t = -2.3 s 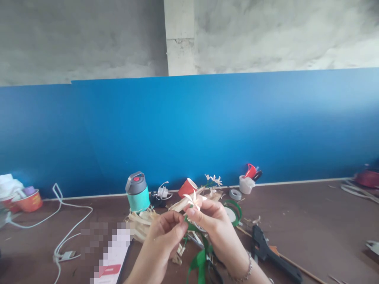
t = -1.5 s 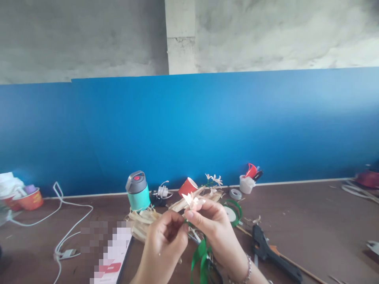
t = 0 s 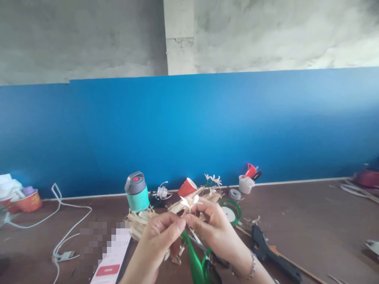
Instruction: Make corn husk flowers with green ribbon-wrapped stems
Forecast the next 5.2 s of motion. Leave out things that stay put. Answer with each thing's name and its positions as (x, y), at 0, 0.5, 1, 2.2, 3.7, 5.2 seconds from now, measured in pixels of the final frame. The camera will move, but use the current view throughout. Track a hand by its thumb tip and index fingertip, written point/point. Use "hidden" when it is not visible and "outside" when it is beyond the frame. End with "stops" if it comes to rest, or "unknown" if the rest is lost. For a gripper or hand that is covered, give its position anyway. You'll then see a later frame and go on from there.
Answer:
corn husk flower on a wire stem: (189, 206) (186, 212) (186, 213) (188, 219) (195, 219) (189, 214)
green satin ribbon: (195, 257) (202, 267) (201, 268) (177, 275) (195, 253) (221, 269)
left hand: (183, 216)/(183, 237) (177, 230)/(182, 241) (180, 235)/(183, 241) (190, 239)/(186, 239) (194, 250)/(194, 251) (195, 233)/(187, 248)
right hand: (183, 215)/(188, 224) (184, 221)/(187, 229) (186, 225)/(188, 231) (192, 234)/(193, 238) (196, 237)/(194, 243) (183, 227)/(196, 230)

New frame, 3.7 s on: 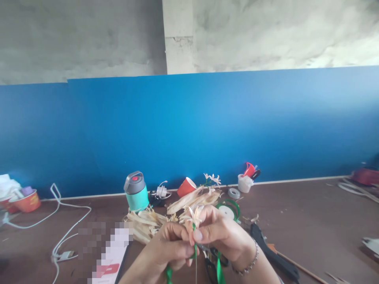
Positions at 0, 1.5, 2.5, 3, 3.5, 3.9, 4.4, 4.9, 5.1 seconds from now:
corn husk flower on a wire stem: (194, 219) (187, 213) (175, 197) (177, 199) (177, 198) (186, 205) stops
green satin ribbon: (193, 252) (220, 269) (185, 265) (172, 262) (180, 268) (214, 261) (176, 276) (174, 277) (164, 271)
left hand: (193, 249)/(193, 250) (194, 233)/(185, 247) (181, 214)/(176, 227) (183, 217)/(178, 229) (183, 217)/(178, 228) (189, 222)/(184, 236) (190, 230)/(180, 239) (188, 228)/(182, 236) (187, 230)/(181, 236)
right hand: (194, 237)/(193, 242) (181, 227)/(195, 230) unknown

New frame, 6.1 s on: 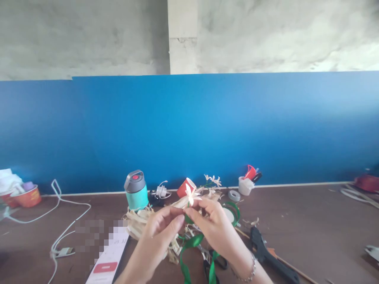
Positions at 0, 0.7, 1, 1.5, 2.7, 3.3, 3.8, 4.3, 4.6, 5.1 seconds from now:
corn husk flower on a wire stem: (190, 197) (190, 200) (189, 199) (191, 204) (113, 173) (166, 185) (162, 183) (158, 186) (173, 188) (180, 191)
corn husk flower with a short green stem: hidden hidden hidden hidden hidden hidden hidden hidden (200, 192) (194, 200)
green satin ribbon: (189, 245) (185, 250) (191, 252) (186, 248) (156, 207) (168, 236) (185, 242) (173, 238) (183, 240) (188, 243)
left hand: (184, 215)/(186, 217) (183, 212)/(180, 223) (181, 213)/(176, 224) (186, 214)/(183, 222) (122, 186)/(121, 188) (161, 197)/(161, 201) (161, 198)/(161, 201) (159, 199)/(161, 205) (169, 201)/(169, 209) (174, 205)/(175, 208)
right hand: (185, 209)/(187, 218) (185, 211)/(185, 222) (183, 211)/(185, 217) (185, 206)/(189, 216) (191, 230)/(190, 240) (176, 214)/(175, 198) (182, 215)/(180, 232) (178, 227)/(175, 230) (191, 196)/(191, 197) (187, 203)/(187, 205)

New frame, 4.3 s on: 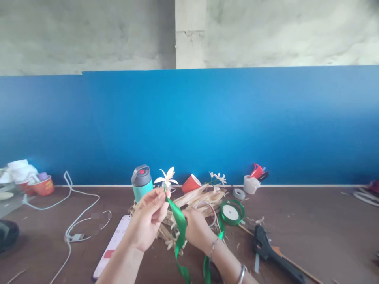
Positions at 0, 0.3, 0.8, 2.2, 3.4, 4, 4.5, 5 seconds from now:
corn husk flower on a wire stem: (166, 181) (180, 183) (187, 186) (192, 192) (188, 190) (176, 187) (193, 195) (193, 195)
corn husk flower with a short green stem: hidden (207, 188) (201, 195) (198, 198) (191, 195) (184, 187) (198, 197) (200, 199)
green satin ribbon: (181, 230) (190, 233) (195, 236) (198, 242) (201, 261) (198, 256) (211, 246) (198, 252)
left hand: (167, 193)/(169, 199) (177, 196)/(176, 203) (181, 199)/(182, 202) (186, 204)/(186, 214) (186, 207)/(188, 210) (181, 204)/(179, 207) (193, 215)/(186, 221) (191, 212)/(192, 221)
right hand: (183, 221)/(180, 224) (198, 192)/(197, 192) (194, 198)/(194, 200) (196, 204)/(194, 209) (191, 206)/(189, 204) (185, 205)/(186, 210) (192, 210)/(191, 214) (191, 205)/(193, 211)

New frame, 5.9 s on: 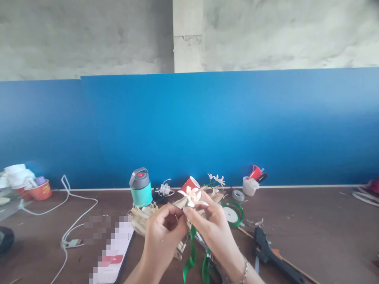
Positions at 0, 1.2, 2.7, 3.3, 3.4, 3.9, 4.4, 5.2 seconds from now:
corn husk flower on a wire stem: (189, 196) (172, 187) (182, 193) (186, 194) (186, 194) (187, 196) (193, 204) (183, 193)
corn husk flower with a short green stem: (195, 200) (175, 186) (188, 192) (191, 196) (191, 196) (193, 200) (199, 205) (189, 191)
green satin ribbon: (192, 254) (200, 240) (206, 254) (208, 256) (208, 256) (209, 258) (203, 252) (193, 252)
left hand: (188, 217)/(185, 223) (176, 206)/(169, 212) (186, 213)/(179, 219) (186, 212)/(179, 220) (186, 213)/(179, 219) (188, 219)/(186, 219) (190, 228)/(186, 227) (187, 212)/(182, 218)
right hand: (186, 208)/(188, 210) (184, 211)/(189, 225) (184, 215)/(186, 212) (188, 212)/(186, 212) (188, 212)/(186, 213) (185, 220)/(187, 215) (191, 221)/(191, 222) (182, 216)/(186, 209)

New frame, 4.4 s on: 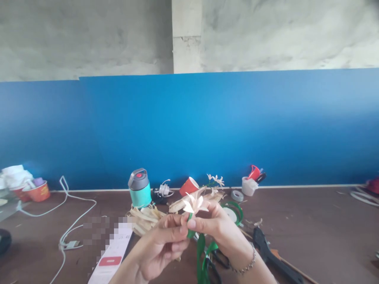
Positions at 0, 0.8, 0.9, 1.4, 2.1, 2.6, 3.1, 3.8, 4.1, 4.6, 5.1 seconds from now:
corn husk flower on a wire stem: (191, 205) (181, 193) (183, 193) (182, 193) (189, 199) (179, 191) (155, 177) (119, 168) (157, 191) (173, 217) (173, 216)
corn husk flower with a short green stem: (197, 206) (188, 192) (189, 192) (188, 192) (196, 202) (186, 193) (160, 177) (126, 166) (163, 191) (180, 216) (180, 216)
green satin ribbon: (201, 252) (191, 252) (203, 254) (206, 250) (197, 256) (201, 256) (184, 207) (181, 182) (181, 236) (183, 240) (182, 241)
left hand: (189, 228)/(184, 228) (185, 212)/(181, 219) (185, 212)/(180, 219) (184, 212)/(179, 218) (184, 219)/(182, 228) (182, 213)/(180, 220) (159, 197)/(157, 209) (127, 185)/(123, 187) (162, 209)/(156, 220) (177, 234)/(172, 243) (177, 239)/(172, 245)
right hand: (189, 222)/(189, 222) (181, 216)/(184, 210) (180, 220)/(184, 211) (183, 214)/(186, 216) (184, 210)/(190, 219) (184, 212)/(183, 211) (187, 220)/(184, 221) (235, 190)/(236, 196) (203, 215)/(195, 204) (189, 231)/(190, 245) (188, 237)/(190, 250)

